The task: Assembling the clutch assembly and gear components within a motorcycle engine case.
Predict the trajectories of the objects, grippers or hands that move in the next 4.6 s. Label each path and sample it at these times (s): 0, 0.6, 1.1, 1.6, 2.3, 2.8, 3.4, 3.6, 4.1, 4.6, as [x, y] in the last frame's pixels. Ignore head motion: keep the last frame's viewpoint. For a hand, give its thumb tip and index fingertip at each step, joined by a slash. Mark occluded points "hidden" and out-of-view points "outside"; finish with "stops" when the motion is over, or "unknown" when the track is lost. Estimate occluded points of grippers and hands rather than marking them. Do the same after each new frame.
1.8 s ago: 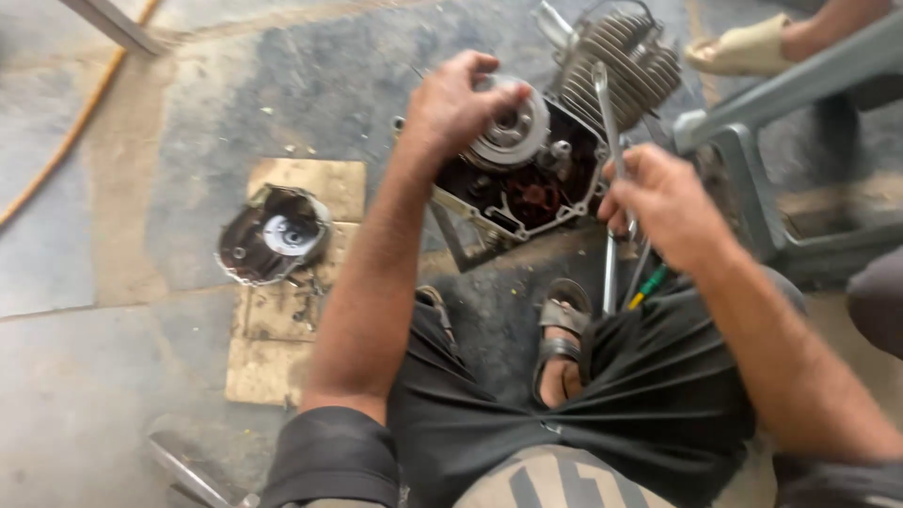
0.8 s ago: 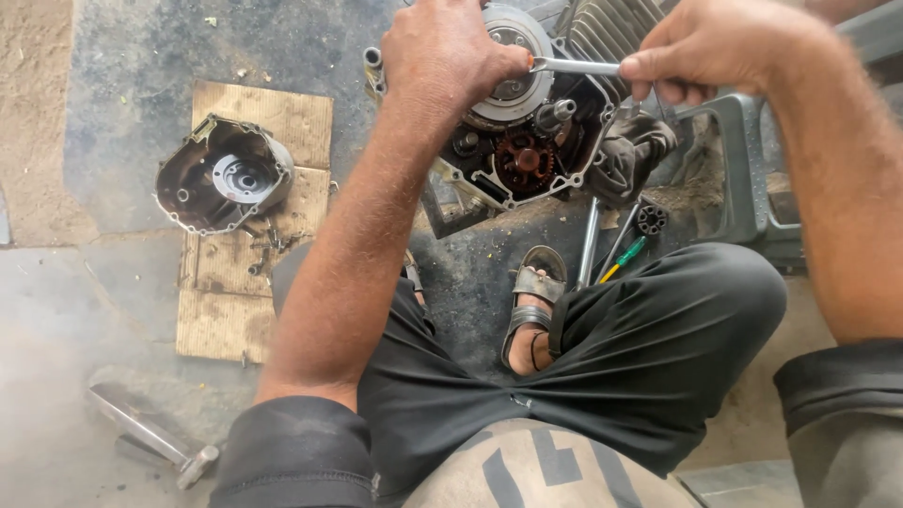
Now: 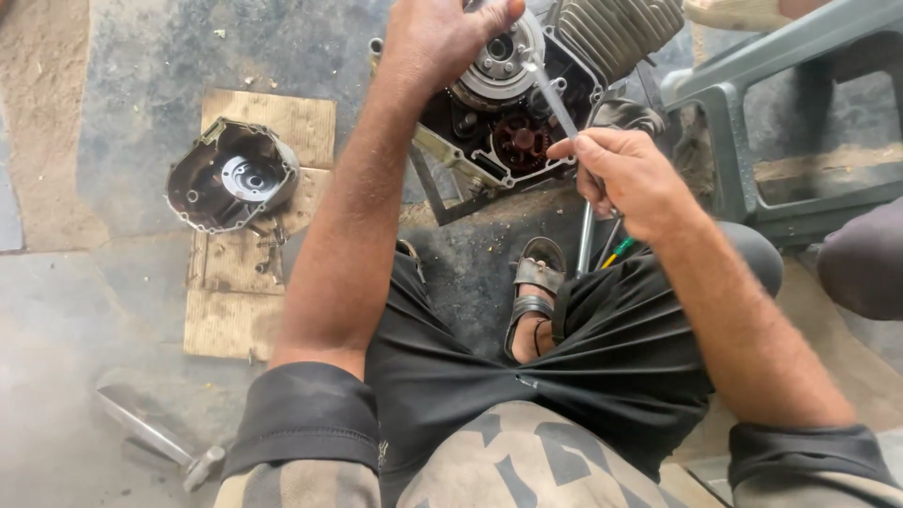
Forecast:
silver ring spanner: [570, 133] [597, 94] [461, 104] [651, 91] [589, 124] [593, 123] [608, 119] [610, 125] [618, 108] [623, 103]
round silver flywheel rotor: [497, 54] [510, 52] [511, 42] [503, 30] [508, 27] [510, 28] [508, 31] [498, 38] [500, 28] [490, 36]
motorcycle engine with finned cylinder: [529, 92] [538, 86] [558, 78] [561, 63] stops
left hand: [512, 6]/[487, 1] [516, 66]/[489, 34] [513, 14]/outside [502, 34]/[502, 30] [485, 40]/[489, 33] [503, 40]/[492, 37] [480, 21]/[484, 24] [475, 27]/[478, 33] outside [479, 2]/outside
right hand: [581, 134]/[555, 149] [609, 103]/[598, 119] [430, 104]/[412, 106] [626, 102]/[601, 116] [590, 133]/[568, 144] [594, 127]/[571, 141] [609, 124]/[585, 135] [609, 129]/[584, 140] [615, 113]/[592, 125] [621, 113]/[597, 122]

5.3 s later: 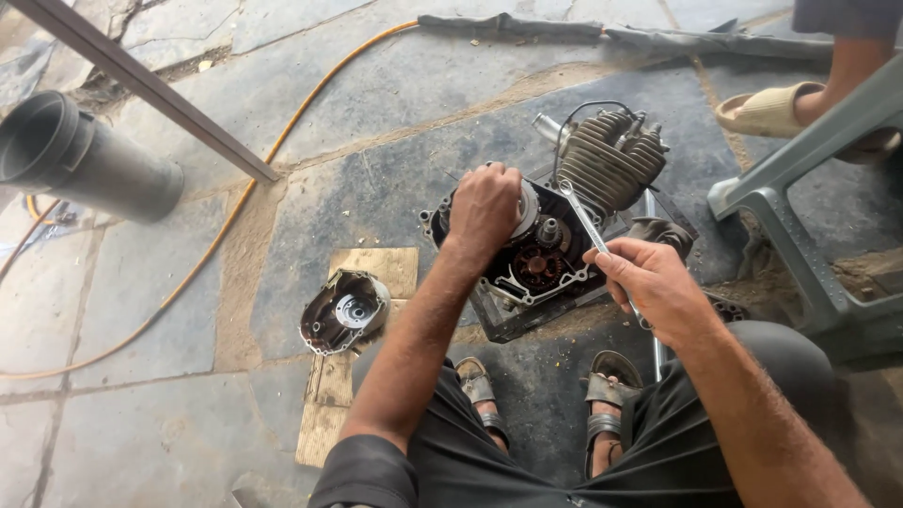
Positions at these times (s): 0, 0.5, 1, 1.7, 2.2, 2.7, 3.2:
silver ring spanner: [604, 253] [590, 250] [592, 245] [574, 203] [562, 215] [489, 249] [567, 255]
round silver flywheel rotor: [508, 207] [508, 205] [510, 207] [511, 217] [515, 216] [518, 213] [525, 217]
motorcycle engine with finned cylinder: [546, 222] [546, 222] [546, 222] [546, 222] [546, 222] [546, 222] [559, 236]
left hand: [507, 188]/[506, 190] [509, 180]/[515, 181] [511, 174]/[518, 173] [477, 190]/[477, 185] [493, 204]/[500, 197] [483, 210]/[482, 159] [512, 218]/[495, 172]
right hand: [599, 256]/[584, 262] [591, 267]/[576, 252] [603, 264]/[590, 253] [591, 220]/[573, 203] [581, 225]/[563, 214] [478, 258]/[468, 261] [577, 272]/[570, 262]

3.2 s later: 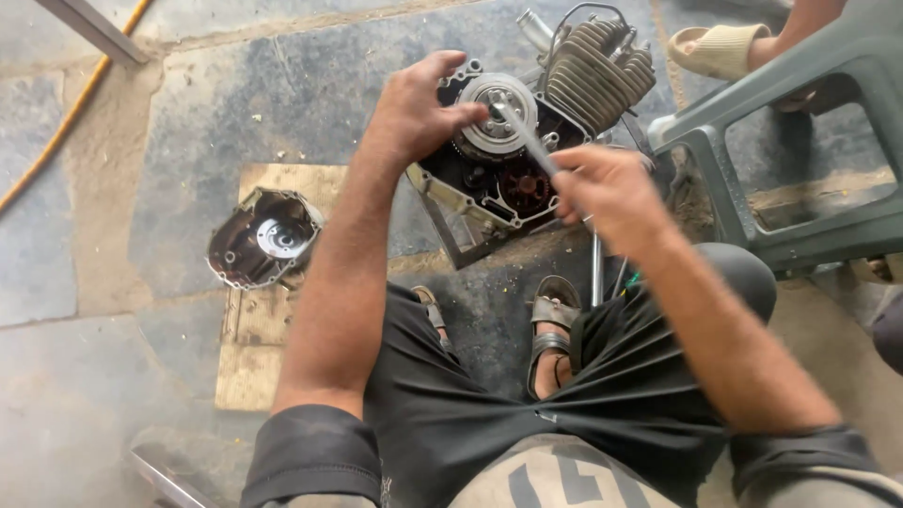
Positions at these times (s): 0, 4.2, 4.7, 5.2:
motorcycle engine with finned cylinder: [533, 137] hidden hidden [527, 187]
right hand: [554, 177]/[544, 167] [651, 173]/[644, 184] unknown

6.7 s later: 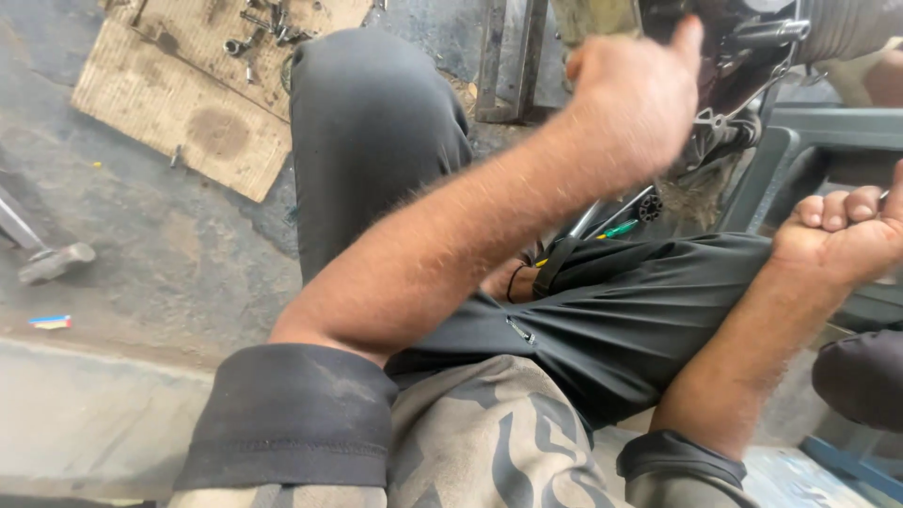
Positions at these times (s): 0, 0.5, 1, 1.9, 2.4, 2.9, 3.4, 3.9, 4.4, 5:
silver ring spanner: hidden [899, 118] [891, 93] [883, 83] [879, 78] [847, 82] [845, 85] [754, 101] [882, 54] [839, 61]
motorcycle engine with finned cylinder: [691, 35] [697, 41] [693, 41] outside [682, 19] [681, 18] [682, 16] [706, 16] [733, 45] [724, 33]
left hand: [653, 136]/[674, 21] [649, 202]/[719, 88] [649, 156]/[683, 51] [681, 115]/outside [662, 136]/outside [645, 148]/[686, 7] [646, 150]/[683, 19] [670, 123]/[671, 0] [727, 49]/outside [732, 66]/outside
right hand: outside/[885, 209] [861, 163]/[878, 140] [852, 152]/[869, 128] outside/[896, 195] [852, 141]/[854, 121] [833, 138]/[831, 116] [838, 140]/[830, 124] [759, 135]/[744, 151] outside/[869, 120] [860, 70]/[860, 105]

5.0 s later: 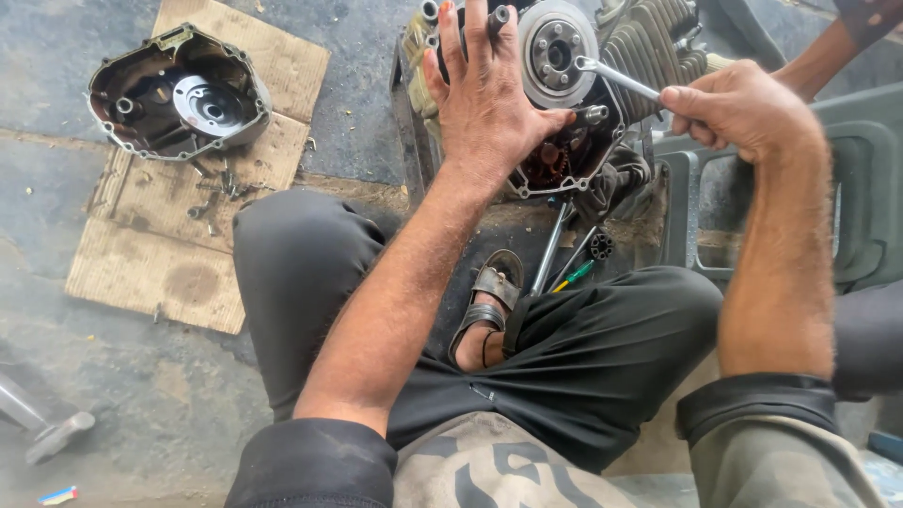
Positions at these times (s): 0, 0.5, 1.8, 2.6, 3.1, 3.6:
silver ring spanner: [649, 93] [549, 130] [634, 46] [613, 92] [610, 162] [577, 181]
motorcycle engine with finned cylinder: [550, 99] [553, 104] [552, 102] [562, 97] [557, 108] [572, 103]
left hand: [569, 118]/[502, 9] [567, 102]/[505, 8] [561, 134]/[518, 14] [562, 129]/[517, 13] [513, 125]/[520, 19] [545, 134]/[518, 21]
right hand: [666, 97]/[678, 121] [538, 135]/[521, 157] [633, 27]/[666, 73] [607, 86]/[620, 147] [590, 175]/[580, 175] [567, 199]/[571, 188]

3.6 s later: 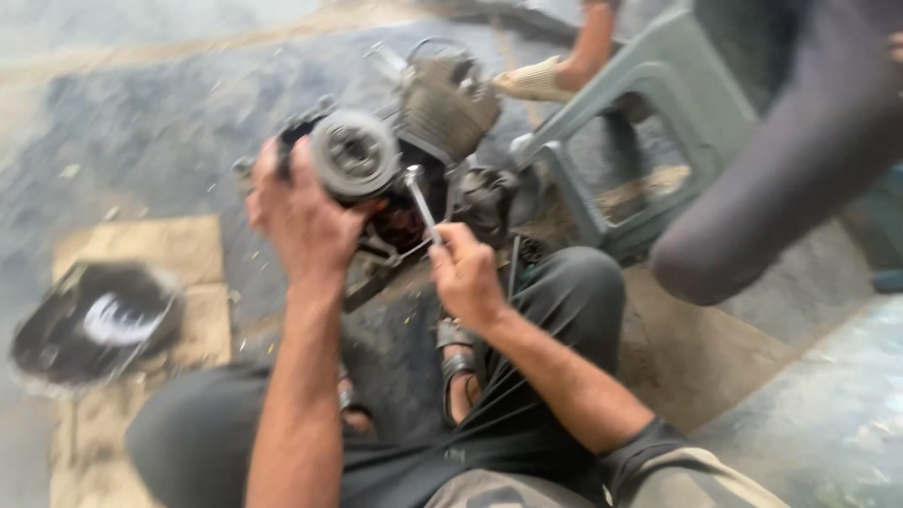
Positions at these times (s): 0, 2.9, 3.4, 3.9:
silver ring spanner: [432, 226] hidden [389, 290] [410, 261]
motorcycle engine with finned cylinder: [388, 169] hidden hidden [304, 174]

